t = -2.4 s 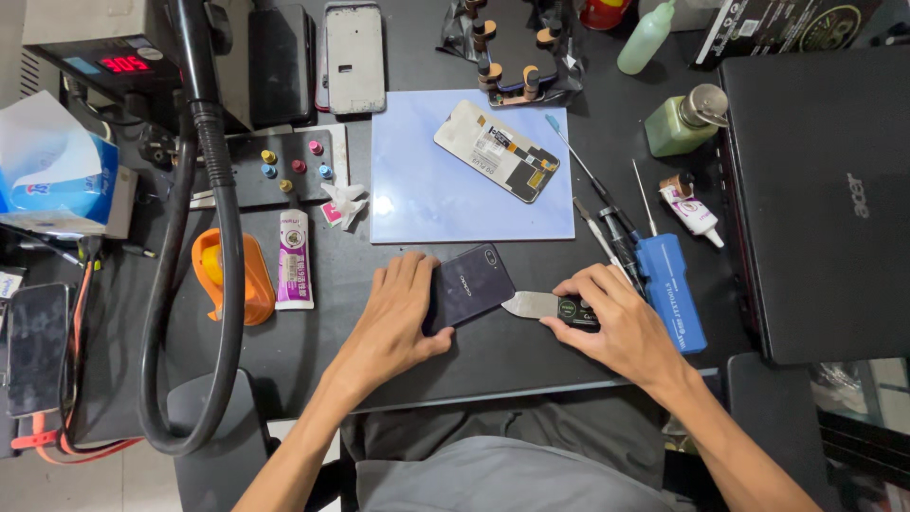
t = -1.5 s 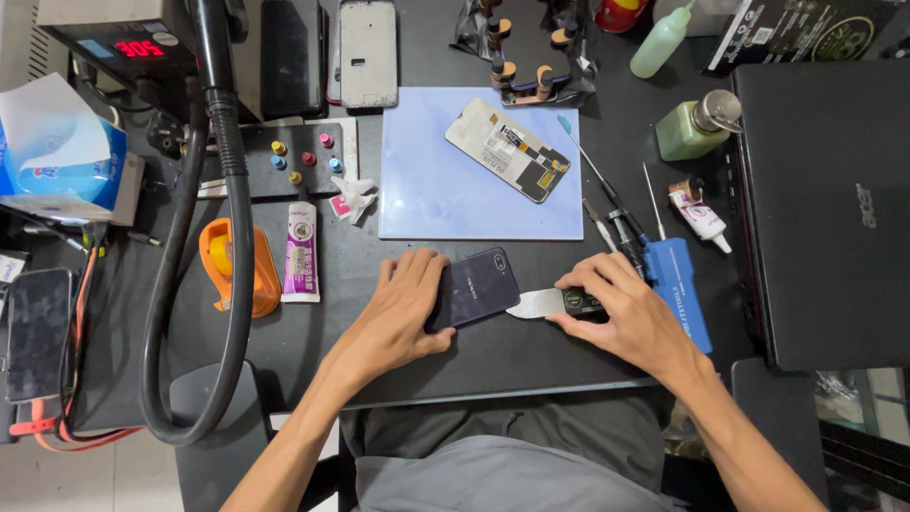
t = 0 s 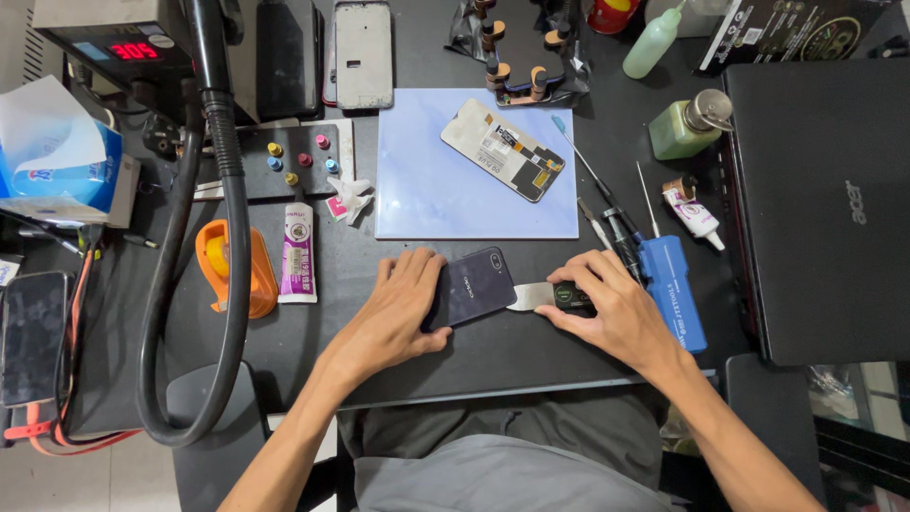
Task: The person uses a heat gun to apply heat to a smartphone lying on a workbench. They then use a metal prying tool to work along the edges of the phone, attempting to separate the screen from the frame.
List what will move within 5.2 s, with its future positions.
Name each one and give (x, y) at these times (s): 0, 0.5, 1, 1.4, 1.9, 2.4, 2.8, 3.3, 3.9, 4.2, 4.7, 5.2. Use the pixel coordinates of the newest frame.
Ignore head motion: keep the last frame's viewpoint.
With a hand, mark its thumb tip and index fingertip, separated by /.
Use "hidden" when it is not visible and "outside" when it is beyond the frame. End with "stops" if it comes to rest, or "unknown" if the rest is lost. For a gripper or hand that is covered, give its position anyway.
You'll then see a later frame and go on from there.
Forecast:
dark purple smartphone: (471, 287) (470, 287) (469, 287) (464, 293) (462, 288) (460, 297) (399, 272) stops
metal pry tool with black handle: (552, 296) (551, 294) (550, 294) (552, 314) (547, 317) (546, 320) (552, 305) (546, 302) (536, 299) stops
black heat gun with hose: (210, 54) (210, 54) (210, 54) (210, 54) (210, 54) (210, 54) (210, 54) outside outside outside (201, 93) (460, 208)
left hand: (444, 338)/(442, 265) (444, 339)/(442, 263) (444, 337)/(442, 263) (437, 339)/(445, 261) (428, 331)/(449, 256) (428, 338)/(449, 266) (455, 284)/(430, 192) outside outside outside outside/(147, 38) (513, 183)/(482, 228)
right hand: (544, 313)/(556, 282) (545, 309)/(555, 277) (542, 307)/(556, 277) (544, 328)/(558, 294) (541, 332)/(547, 296) (536, 339)/(544, 303) (542, 330)/(548, 291) (541, 331)/(540, 284) (550, 321)/(564, 260) (594, 307)/(612, 243) (598, 289)/(578, 238) (605, 287)/(583, 236)

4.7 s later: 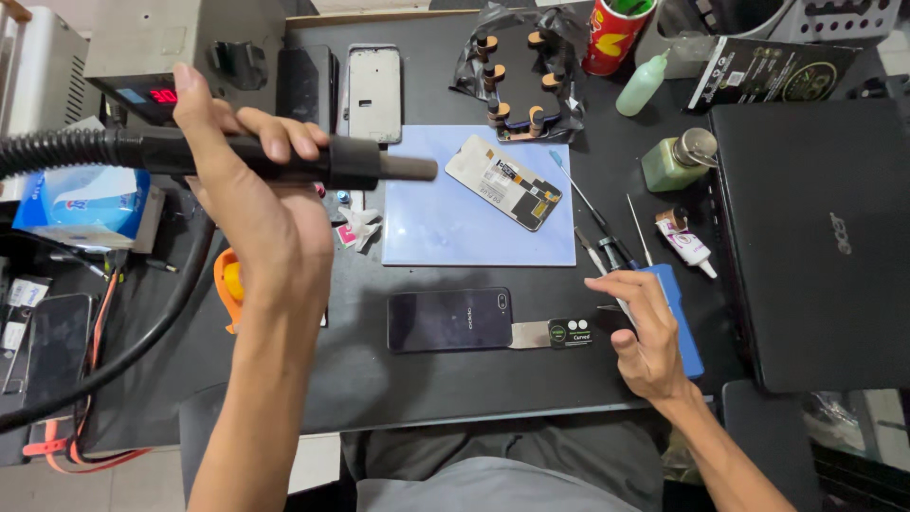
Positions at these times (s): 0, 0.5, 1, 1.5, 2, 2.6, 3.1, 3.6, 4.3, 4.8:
black heat gun with hose: (263, 159) (490, 257) (484, 239) (495, 246) (511, 250) (514, 247) (500, 246) (505, 253) (493, 239) (490, 228)
left hand: (174, 80)/(225, 118) (541, 237)/(513, 279) (535, 213)/(511, 253) (544, 228)/(516, 264) (556, 246)/(521, 284) (554, 242)/(517, 277) (546, 232)/(526, 258) (562, 240)/(530, 273) (547, 229)/(515, 262) (539, 224)/(499, 259)
right hand: (621, 335)/(598, 282) (628, 333)/(603, 281) (643, 327)/(611, 278) (636, 325)/(608, 276) stops

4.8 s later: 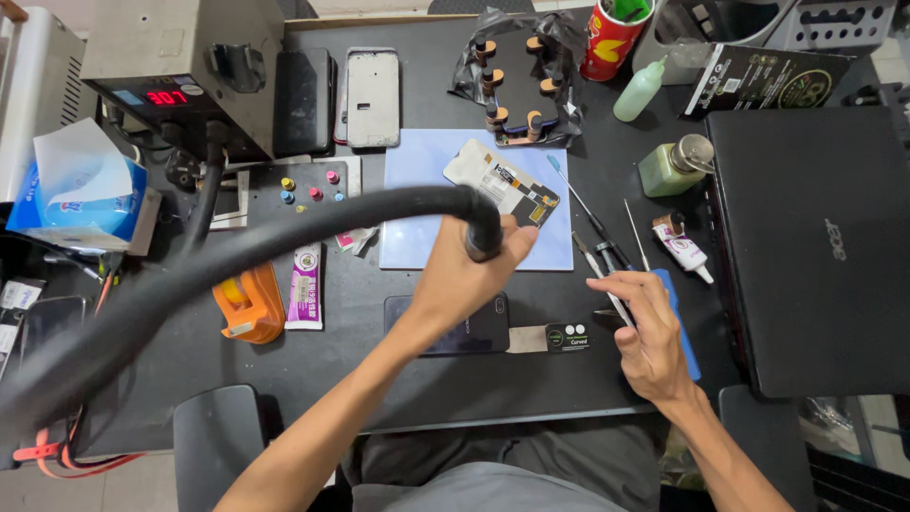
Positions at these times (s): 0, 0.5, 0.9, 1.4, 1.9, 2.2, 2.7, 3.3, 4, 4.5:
black heat gun with hose: (483, 236) (511, 265) (487, 234) (509, 259) (478, 237) (483, 226) (517, 265) (485, 231) (506, 247) (477, 223)
left hand: (531, 233)/(492, 267) (566, 268)/(528, 299) (527, 233)/(493, 262) (564, 260)/(526, 295) (531, 230)/(506, 256) (523, 225)/(486, 260) (568, 266)/(525, 297) (523, 225)/(491, 261) (554, 247)/(522, 286) (519, 217)/(483, 250)

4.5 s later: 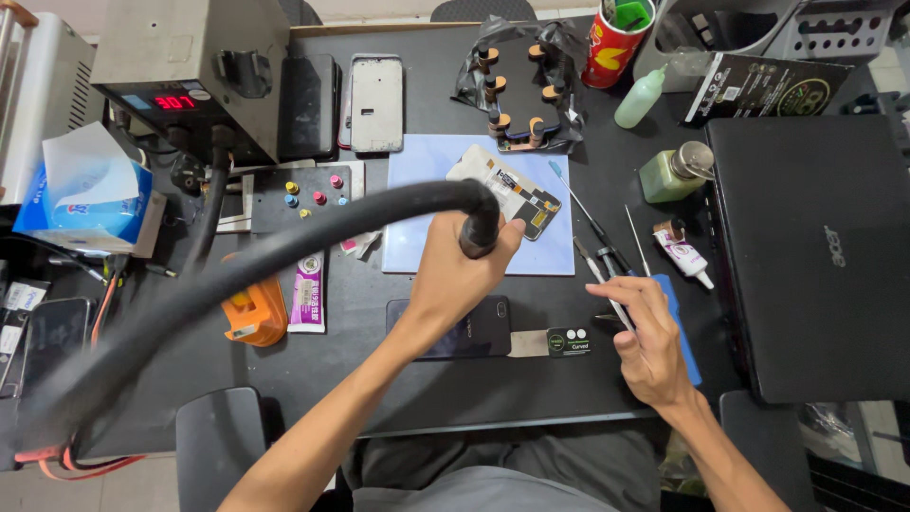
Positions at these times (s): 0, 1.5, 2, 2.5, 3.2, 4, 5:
black heat gun with hose: (479, 232) (494, 242) (485, 242) (502, 248) (505, 251) (506, 246) (513, 258)
left hand: (521, 226)/(485, 259) (546, 244)/(512, 285) (539, 239)/(502, 268) (557, 250)/(520, 290) (558, 252)/(518, 289) (559, 255)/(519, 289) (567, 262)/(525, 290)

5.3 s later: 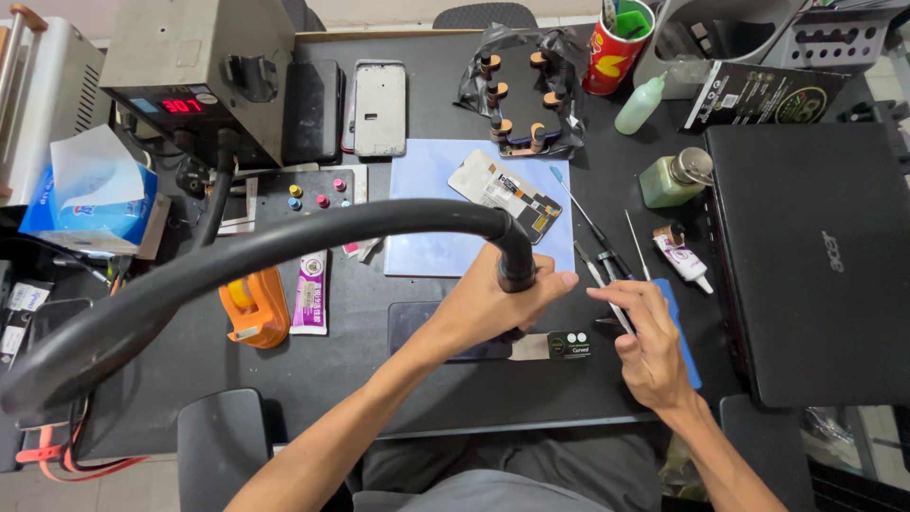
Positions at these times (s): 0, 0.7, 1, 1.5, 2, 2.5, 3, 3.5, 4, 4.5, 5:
metal pry tool with black handle: (550, 346) (550, 346) (550, 346) (550, 346) (550, 346) (550, 346) (550, 346) (550, 346) (562, 346) (540, 335) (525, 351)
black heat gun with hose: (516, 266) (502, 249) (523, 265) (412, 181) (245, 99) (259, 94) (229, 101) (259, 120) (271, 117) (254, 115) (221, 129)
left hand: (572, 277)/(531, 312) (544, 253)/(511, 269) (577, 284)/(538, 316) (424, 182)/(427, 193) (170, 129)/(222, 79) (225, 154)/(264, 107) (175, 112)/(237, 86) (216, 149)/(269, 109) (246, 132)/(275, 97) (205, 132)/(264, 87) (201, 111)/(272, 80)
right hand: (625, 341)/(597, 291) (630, 340)/(602, 292) (632, 340)/(603, 291) (632, 339)/(603, 292) (627, 354)/(600, 304) (626, 334)/(598, 290) (573, 337)/(568, 297) (565, 346)/(570, 312) (577, 348)/(580, 317) (545, 340)/(549, 309) (517, 368)/(523, 329)

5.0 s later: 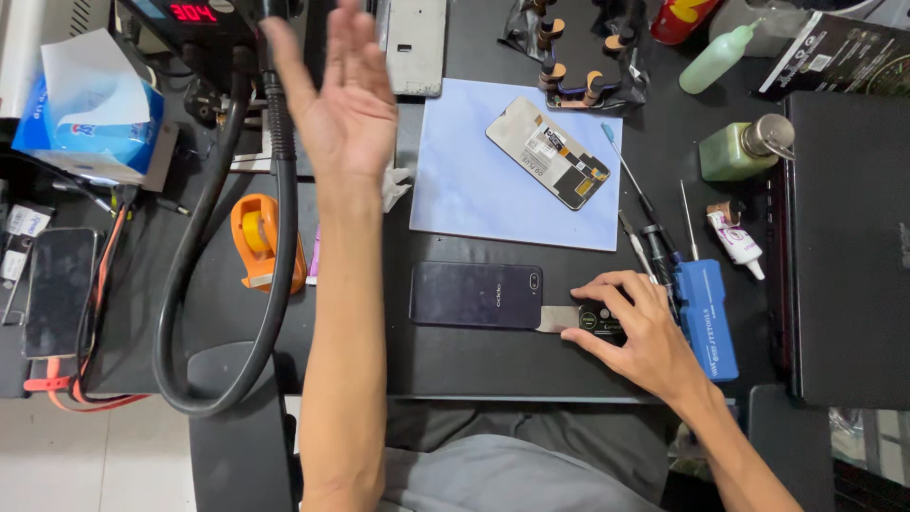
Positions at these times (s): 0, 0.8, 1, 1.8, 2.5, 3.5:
dark purple smartphone: (476, 296) (476, 296) (476, 296) (476, 296) (476, 296) (460, 286)
metal pry tool with black handle: (579, 320) (581, 338) (579, 345) (582, 365) (575, 368) (547, 291)
black heat gun with hose: (274, 31) (274, 31) (271, 63) (271, 73) (254, 61) outside
left hand: (260, 18)/outside (340, 320)/(306, 280) (280, 385)/(254, 347) (232, 384)/(232, 362) (268, 379)/(223, 365) (434, 303)/(436, 229)
right hand: (570, 338)/(580, 298) (568, 359)/(575, 317) (565, 365)/(573, 324) (570, 389)/(578, 348) (561, 392)/(570, 350) (534, 308)/(543, 276)

